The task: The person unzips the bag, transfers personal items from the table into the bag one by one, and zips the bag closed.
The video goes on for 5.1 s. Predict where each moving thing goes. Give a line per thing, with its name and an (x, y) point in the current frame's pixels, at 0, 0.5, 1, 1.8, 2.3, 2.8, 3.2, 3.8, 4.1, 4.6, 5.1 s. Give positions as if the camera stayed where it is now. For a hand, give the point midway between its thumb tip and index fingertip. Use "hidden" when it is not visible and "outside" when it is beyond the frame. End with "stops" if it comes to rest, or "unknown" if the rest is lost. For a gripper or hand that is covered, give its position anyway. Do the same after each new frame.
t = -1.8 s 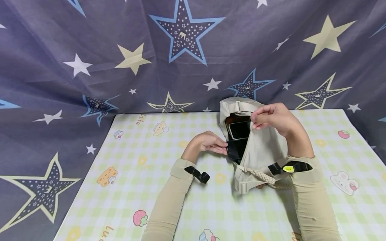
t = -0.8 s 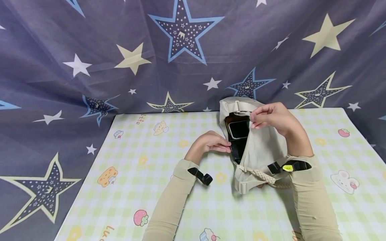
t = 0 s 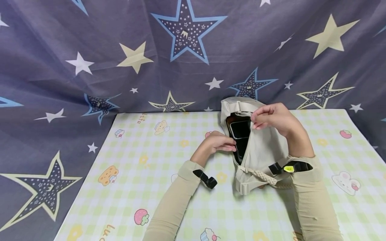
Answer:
cream crossbody bag: (259, 147) (260, 147) (259, 148) (259, 148) (260, 149) (260, 150) (260, 145) (258, 146) (258, 145) (259, 143) (256, 132)
left hand: (229, 143) (230, 142) (230, 142) (228, 139) (217, 119) (219, 112) (222, 109) (213, 107) (209, 110) (204, 112) (203, 100)
right hand: (246, 119) (246, 119) (246, 119) (245, 120) (243, 120) (235, 132) (234, 171) (226, 196) (232, 194) (240, 186) (271, 150)

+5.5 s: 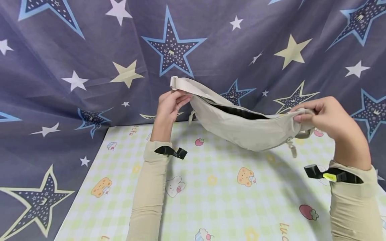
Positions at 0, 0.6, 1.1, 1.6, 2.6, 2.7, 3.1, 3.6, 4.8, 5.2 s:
cream crossbody bag: (241, 126) (223, 124) (218, 124) (219, 126) (219, 127) (219, 127) (220, 126) (217, 124) (216, 127) (215, 127)
left hand: (181, 91) (165, 84) (162, 94) (167, 104) (161, 101) (157, 98) (195, 86) (251, 108) (247, 111) (246, 110)
right hand: (284, 116) (268, 95) (256, 94) (256, 102) (258, 103) (258, 102) (257, 103) (253, 106) (248, 111) (248, 111)

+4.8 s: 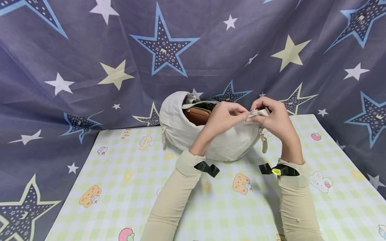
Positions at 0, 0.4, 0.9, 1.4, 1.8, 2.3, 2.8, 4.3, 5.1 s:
left hand: (242, 114) (241, 113) (240, 112) (238, 110) (237, 111) (237, 112) (237, 111) (228, 112) (214, 112)
right hand: (244, 114) (243, 114) (244, 113) (247, 108) (244, 108) (245, 115) (246, 113) (254, 116) (259, 117)

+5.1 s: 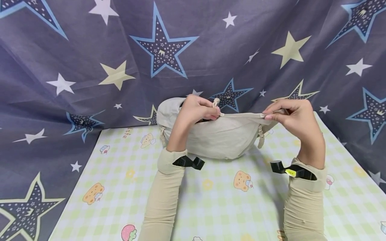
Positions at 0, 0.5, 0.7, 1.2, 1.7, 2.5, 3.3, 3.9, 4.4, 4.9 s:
left hand: (214, 111) (203, 107) (197, 106) (189, 105) (180, 106) (175, 112) (178, 116) (165, 109) (157, 103) (148, 99)
right hand: (259, 115) (261, 112) (263, 111) (263, 110) (263, 111) (262, 108) (258, 110) (259, 97) stops

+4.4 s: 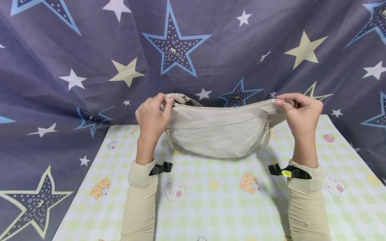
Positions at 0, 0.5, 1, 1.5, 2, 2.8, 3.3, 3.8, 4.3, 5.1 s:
cream crossbody bag: (218, 131) (218, 130) (216, 131) (217, 131) (213, 129) (213, 130) (213, 130) (211, 129) (210, 132) (211, 124)
left hand: (166, 101) (157, 97) (151, 93) (151, 93) (140, 92) (149, 97) (154, 110) (156, 111) (155, 117) (153, 107)
right hand: (272, 99) (272, 99) (272, 99) (272, 99) (269, 101) (265, 101) (272, 94) (250, 109) (250, 111) (256, 100)

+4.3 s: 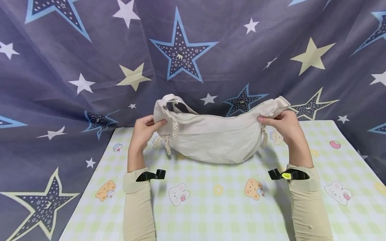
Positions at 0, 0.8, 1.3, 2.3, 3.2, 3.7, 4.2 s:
cream crossbody bag: (215, 137) (216, 129) (217, 122) (217, 127) (215, 127) (215, 117) (218, 123)
left hand: (161, 120) (159, 111) (161, 105) (166, 114) (169, 114) (164, 110) (165, 118)
right hand: (255, 117) (262, 105) (261, 96) (259, 107) (249, 114) (251, 108) (255, 117)

